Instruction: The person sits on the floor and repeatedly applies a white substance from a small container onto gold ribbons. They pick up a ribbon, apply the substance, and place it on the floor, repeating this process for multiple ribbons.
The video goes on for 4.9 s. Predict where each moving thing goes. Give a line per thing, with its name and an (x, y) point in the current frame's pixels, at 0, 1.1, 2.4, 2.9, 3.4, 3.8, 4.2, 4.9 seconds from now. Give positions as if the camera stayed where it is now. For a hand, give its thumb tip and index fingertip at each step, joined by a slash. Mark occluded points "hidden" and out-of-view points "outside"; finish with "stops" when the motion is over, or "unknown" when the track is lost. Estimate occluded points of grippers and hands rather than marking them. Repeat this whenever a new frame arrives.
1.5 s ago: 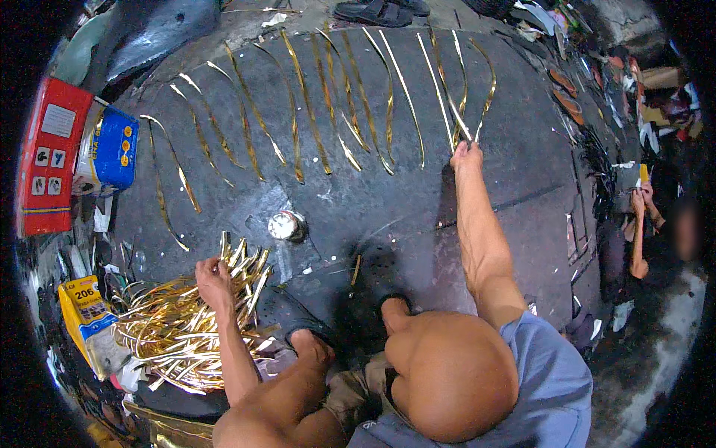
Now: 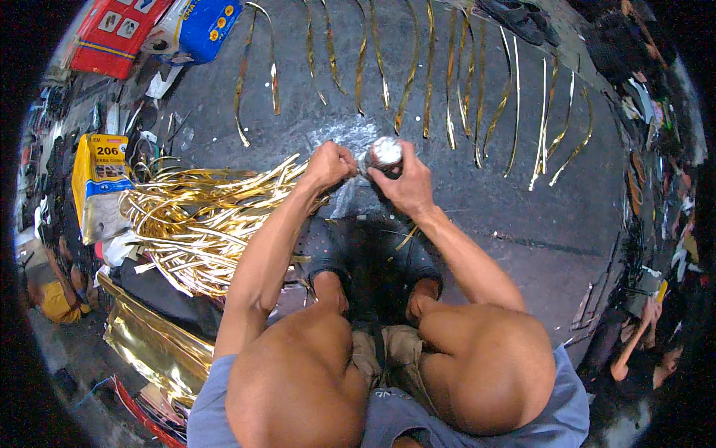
small white-topped glue container: (386, 155) (378, 165) (374, 168) (403, 150) (399, 142) (435, 150) (377, 160) (374, 170)
gold ribbon: (313, 176) (467, 154) (533, 111) stops
gold ribbon: hidden hidden hidden (286, 182) (303, 175) (360, 168) (300, 171) (301, 167)
left hand: (349, 168)/(352, 168) (366, 174)/(375, 148) (285, 162)/(282, 158) (327, 189)/(328, 187) (354, 172)/(360, 164) (348, 169)/(353, 168) (352, 165)/(353, 155) (362, 178)/(373, 155)
right hand: (373, 170)/(395, 144) (574, 157)/(574, 135) (475, 175)/(488, 170) (385, 159)/(407, 142) (381, 148)/(412, 127) (416, 152)/(445, 139) (370, 176)/(387, 143) (386, 163)/(395, 156)

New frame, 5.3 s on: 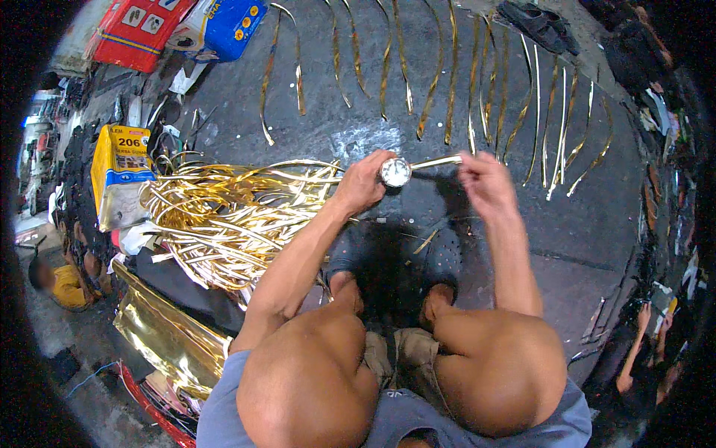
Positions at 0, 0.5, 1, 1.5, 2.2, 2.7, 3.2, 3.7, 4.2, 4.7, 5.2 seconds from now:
small white-topped glue container: (395, 172) (383, 172) (376, 172) (376, 172) (426, 136) (447, 154) (392, 161) (392, 163) (394, 163) (391, 164) (377, 167)
gold ribbon: (425, 165) (581, 90) (667, 133) (615, 165) stops
gold ribbon: hidden hidden hidden (311, 160) (357, 167) (370, 178) (316, 177) (326, 175) (447, 161) (599, 117) outside
left hand: (382, 179)/(395, 157) (372, 183)/(385, 159) (311, 181)/(321, 163) (302, 170)/(294, 161) (354, 181)/(361, 162) (358, 188)/(370, 174) (364, 175)/(368, 165) (395, 177)/(391, 150) (387, 175)/(390, 148) (388, 180)/(391, 147) (290, 199)/(283, 193)
right hand: (462, 152)/(471, 156) (668, 121)/(662, 110) (676, 181)/(674, 180) (484, 166)/(489, 161) (407, 143)/(435, 131) (433, 157)/(461, 150) (387, 179)/(406, 148) (409, 170)/(417, 161) (535, 160)/(537, 141) (695, 207)/(694, 164) (623, 36)/(633, 45)

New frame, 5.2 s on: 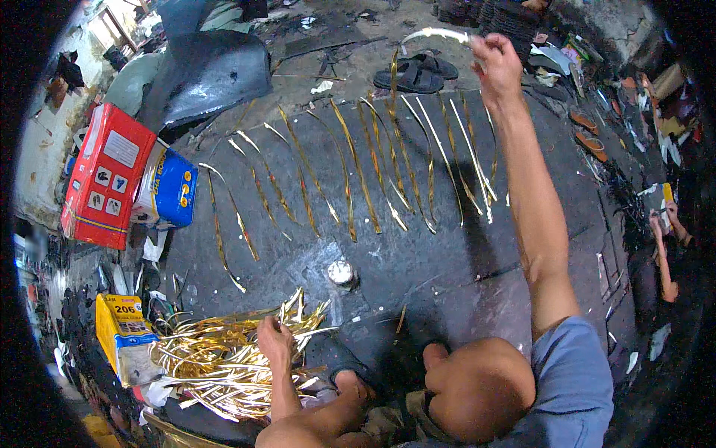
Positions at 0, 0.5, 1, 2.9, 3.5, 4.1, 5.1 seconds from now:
small white-topped glue container: (341, 274) (341, 274) (344, 271) (357, 275) (358, 271) (357, 276) (350, 252)
gold ribbon: (416, 36) (429, 149) (416, 169) stops
gold ribbon: hidden (242, 316) (328, 299) (305, 304) (447, 195) hidden (322, 173)
gold ribbon: hidden hidden hidden hidden hidden (303, 299) (322, 301)
left hand: (281, 326)/(274, 323) (247, 324)/(244, 322) (318, 307)/(317, 302) (355, 284)/(350, 264) (351, 285)/(348, 263) (300, 308)/(294, 303) (329, 288)/(333, 272)
right hand: (469, 41)/(483, 40) (445, 199)/(454, 202) (349, 293)/(342, 257) (369, 260)/(372, 258) (570, 122)/(531, 84) (345, 70)/(357, 68) (342, 262)/(358, 239)

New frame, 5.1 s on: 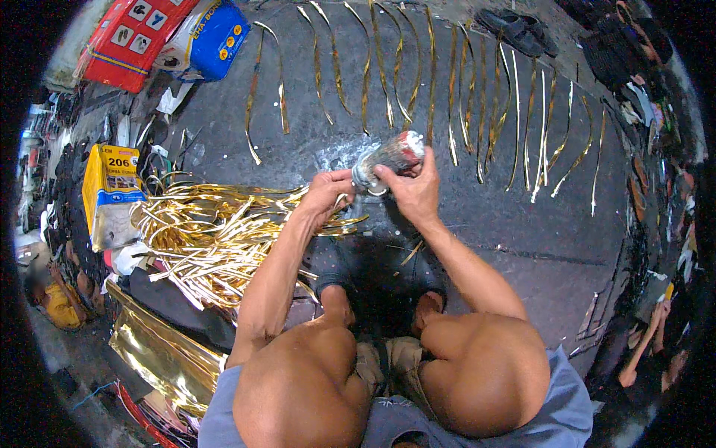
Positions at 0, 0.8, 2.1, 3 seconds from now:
small white-topped glue container: (390, 160) (373, 180) (392, 181) (392, 185)
gold ribbon: (339, 202) (303, 192) (531, 122) (350, 56)
left hand: (353, 190)/(362, 174) (359, 187)/(360, 174) (375, 190)/(388, 166) (311, 194)/(307, 190)
right hand: (384, 166)/(409, 150) (378, 194)/(389, 165) (665, 153)/(640, 101) (366, 67)/(377, 64)

